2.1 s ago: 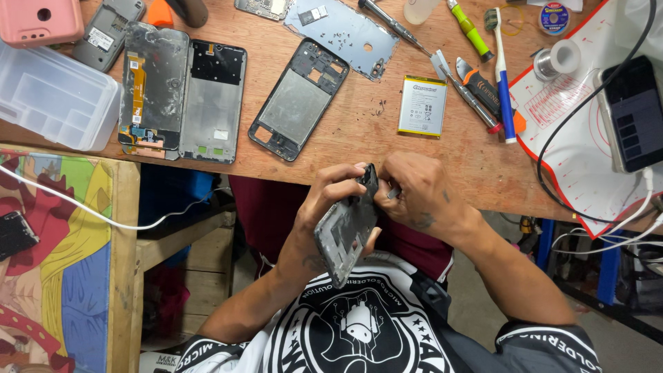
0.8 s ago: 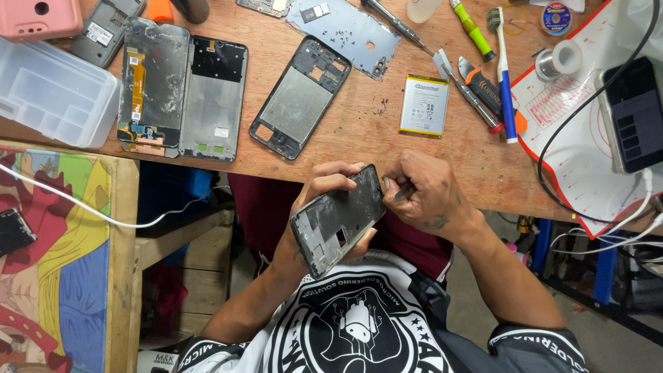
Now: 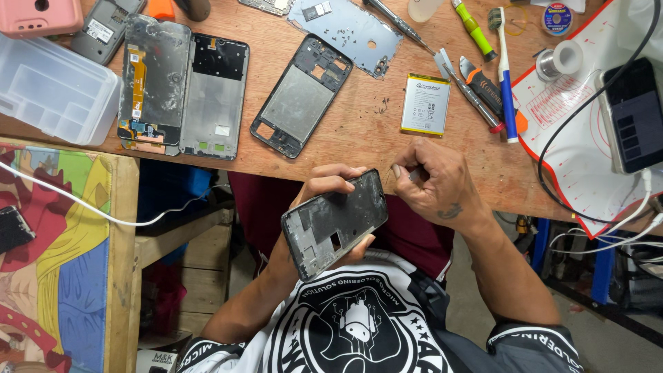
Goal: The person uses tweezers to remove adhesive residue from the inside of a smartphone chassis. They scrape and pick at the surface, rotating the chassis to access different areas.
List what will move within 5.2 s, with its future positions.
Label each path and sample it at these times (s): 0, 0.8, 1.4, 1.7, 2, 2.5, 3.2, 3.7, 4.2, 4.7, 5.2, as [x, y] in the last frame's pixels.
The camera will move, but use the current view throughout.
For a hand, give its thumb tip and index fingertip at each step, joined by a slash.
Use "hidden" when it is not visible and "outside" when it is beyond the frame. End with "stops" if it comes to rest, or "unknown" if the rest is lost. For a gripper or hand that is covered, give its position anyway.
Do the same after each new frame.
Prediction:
black smartphone chassis: [336, 223] [339, 224] [331, 215] [337, 222] [346, 232] [349, 235] [320, 204] [328, 188] [331, 193] stops
metal tweezers: [420, 174] [447, 151] [449, 177] [432, 192] [419, 193] [409, 188] [467, 196] [449, 176] [411, 195] [406, 199] [400, 201]
left hand: [374, 238]/[349, 187] [375, 245]/[355, 191] [370, 232]/[346, 175] [378, 241]/[353, 179] [384, 249]/[364, 188] [384, 251]/[368, 191] [356, 228]/[333, 157] [362, 201]/[340, 148] [367, 206]/[342, 157] [370, 205]/[341, 159] [371, 209]/[344, 160]
right hand: [399, 168]/[405, 169] [419, 150]/[421, 154] [421, 162]/[420, 174] [403, 184]/[397, 178] [393, 191]/[390, 182] [386, 190]/[395, 184] [443, 168]/[439, 202] [460, 181]/[431, 163] [404, 188]/[401, 174] [399, 190]/[396, 178] [393, 186]/[392, 178]

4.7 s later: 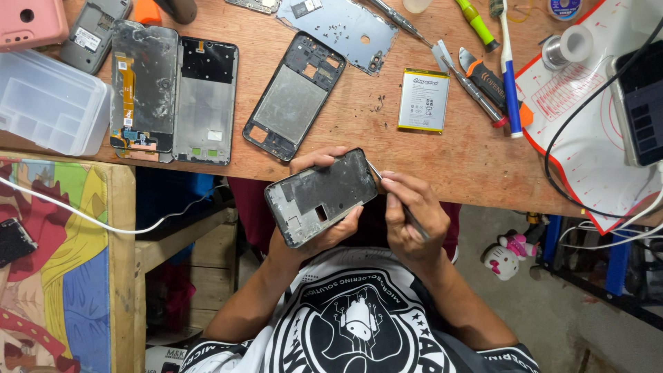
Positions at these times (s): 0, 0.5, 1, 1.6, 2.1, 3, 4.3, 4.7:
black smartphone chassis: [322, 197] [323, 197] [322, 194] [309, 190] [311, 202] [334, 235] [337, 225] [324, 209]
metal tweezers: [399, 200] [392, 202] [396, 193] [414, 188] [432, 186] [422, 173] [419, 180] [434, 176]
left hand: [361, 208]/[329, 162] [362, 212]/[332, 163] [360, 209]/[330, 161] [346, 208]/[319, 155] [349, 229]/[322, 168] [374, 252]/[353, 196] [374, 241]/[357, 188] [362, 229]/[339, 173]
right hand: [392, 191]/[388, 179] [386, 187]/[384, 179] [392, 180]/[387, 171] [407, 182]/[402, 170] [440, 183]/[422, 178] [392, 180]/[400, 171] [394, 183]/[407, 185] [400, 181]/[417, 177]

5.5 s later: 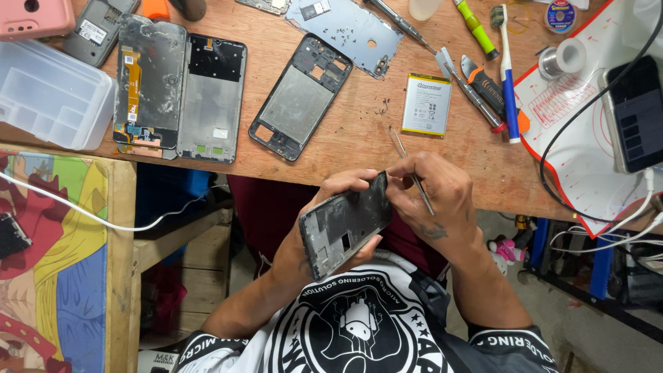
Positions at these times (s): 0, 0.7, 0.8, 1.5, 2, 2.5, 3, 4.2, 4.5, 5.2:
black smartphone chassis: [346, 226] [348, 223] [348, 221] [341, 211] [332, 202] [338, 206] [340, 194] [328, 183] [333, 193] [352, 211]
metal tweezers: [411, 171] [410, 174] [412, 174] [429, 178] [430, 170] [411, 174] [414, 176] [426, 168] [414, 167] [408, 174]
left hand: [382, 244]/[366, 189] [381, 242]/[371, 188] [384, 239]/[372, 187] [376, 230]/[359, 173] [366, 232]/[348, 168] [371, 237]/[359, 172] [377, 236]/[374, 189] [365, 220]/[347, 160] [372, 233]/[359, 170] [389, 241]/[371, 177]
right hand: [391, 180]/[399, 171] [388, 181]/[407, 175] [390, 177]/[407, 175] [399, 179]/[421, 179] [403, 175]/[419, 172] [393, 186]/[405, 181] [392, 184]/[408, 183] [401, 168]/[418, 166] [392, 175]/[405, 169] [394, 178]/[404, 176]

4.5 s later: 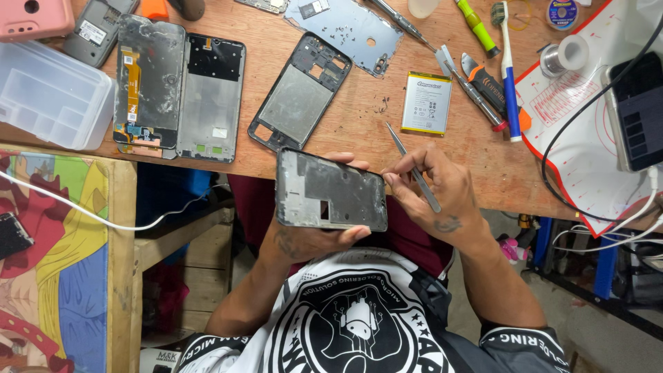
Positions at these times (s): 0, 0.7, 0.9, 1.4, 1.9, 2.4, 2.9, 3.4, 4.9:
black smartphone chassis: [331, 193] [350, 211] [351, 213] [347, 212] [342, 207] [332, 195] [320, 188] [318, 155] [358, 155]
metal tweezers: [412, 167] [407, 174] [407, 172] [411, 172] [415, 172] [431, 170] [430, 159] [421, 175] [409, 192]
left hand: [370, 233]/[357, 170] [387, 241]/[369, 177] [387, 242]/[367, 175] [385, 238]/[360, 167] [381, 233]/[356, 165] [375, 221]/[344, 154] [355, 224]/[338, 155] [311, 172]/[339, 123] [375, 198]/[370, 129]
right hand: [390, 174]/[404, 169] [392, 178]/[403, 175] [390, 179]/[404, 175] [389, 174]/[407, 173] [392, 170]/[412, 174] [404, 172]/[430, 176] [404, 168]/[422, 159] [418, 174]/[404, 177] [391, 200]/[396, 192]

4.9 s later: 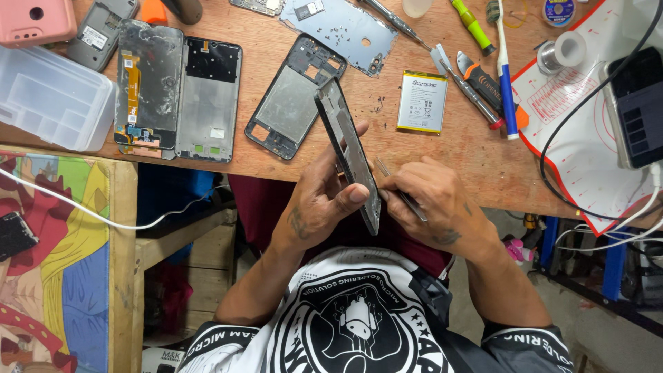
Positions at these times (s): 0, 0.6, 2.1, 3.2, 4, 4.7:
black smartphone chassis: [348, 153] [353, 156] [330, 146] [342, 153] stops
metal tweezers: [401, 191] [397, 192] [445, 195] [388, 192] [392, 190] [392, 187]
left hand: [362, 195]/[362, 129] [365, 202]/[364, 129] [340, 179]/[342, 121] [340, 180]/[361, 148] [347, 184]/[361, 132] [345, 183]/[356, 127]
right hand: [384, 198]/[388, 191] [380, 198]/[390, 194] [423, 191]/[425, 192] [373, 195]/[374, 187] [373, 193]/[380, 189] [374, 186]/[374, 181]

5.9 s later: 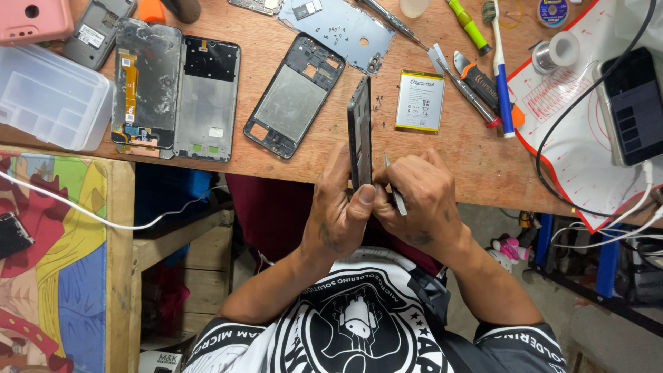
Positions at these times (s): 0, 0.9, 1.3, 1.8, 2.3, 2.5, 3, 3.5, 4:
black smartphone chassis: [360, 150] [343, 145] [342, 147] [340, 146] [328, 140] [331, 141] [344, 145] [365, 151] [373, 152]
metal tweezers: [395, 186] [409, 187] [421, 190] [440, 193] [496, 195] [434, 181] [397, 172] [406, 181] [402, 187]
left hand: [371, 190]/[375, 148] [353, 182]/[357, 126] [351, 180]/[356, 125] [349, 177]/[353, 123] [329, 151]/[342, 116] [321, 147]/[352, 125] [340, 157]/[367, 149] [367, 173]/[381, 132] [379, 176]/[385, 148]
right hand: [372, 187]/[381, 186] [393, 185]/[396, 186] [406, 189]/[406, 191] [421, 189]/[421, 192] [474, 186]/[472, 181] [413, 173]/[413, 166] [377, 171]/[379, 166] [388, 179]/[389, 176] [376, 182]/[391, 179]

